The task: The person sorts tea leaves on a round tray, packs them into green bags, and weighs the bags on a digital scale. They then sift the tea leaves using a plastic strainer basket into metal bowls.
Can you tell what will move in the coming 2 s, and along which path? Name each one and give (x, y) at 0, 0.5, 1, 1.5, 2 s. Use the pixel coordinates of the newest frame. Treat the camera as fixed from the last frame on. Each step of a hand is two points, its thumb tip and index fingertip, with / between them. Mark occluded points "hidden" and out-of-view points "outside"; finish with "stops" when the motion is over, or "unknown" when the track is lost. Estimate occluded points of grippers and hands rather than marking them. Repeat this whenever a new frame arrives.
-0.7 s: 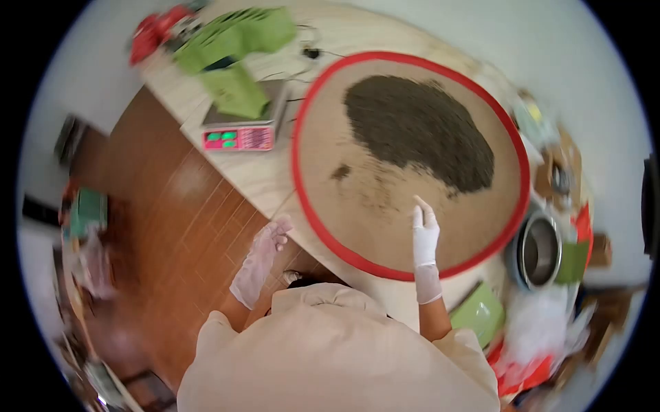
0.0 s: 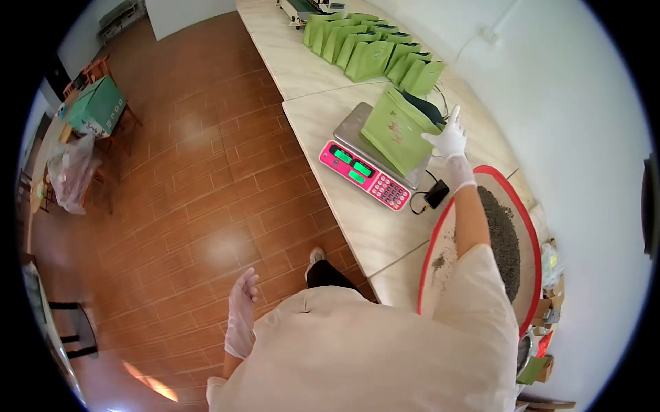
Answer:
green tea pouch: (401, 130) (400, 75) hidden hidden hidden
left hand: (242, 277)/(250, 271) (220, 180)/(226, 178) (210, 202)/(217, 201) (239, 301)/(239, 290) (357, 384)/(345, 379)
right hand: (426, 136)/(460, 107) (419, 60)/(422, 64) (330, 86)/(334, 85) (211, 207)/(208, 212) (288, 356)/(290, 342)

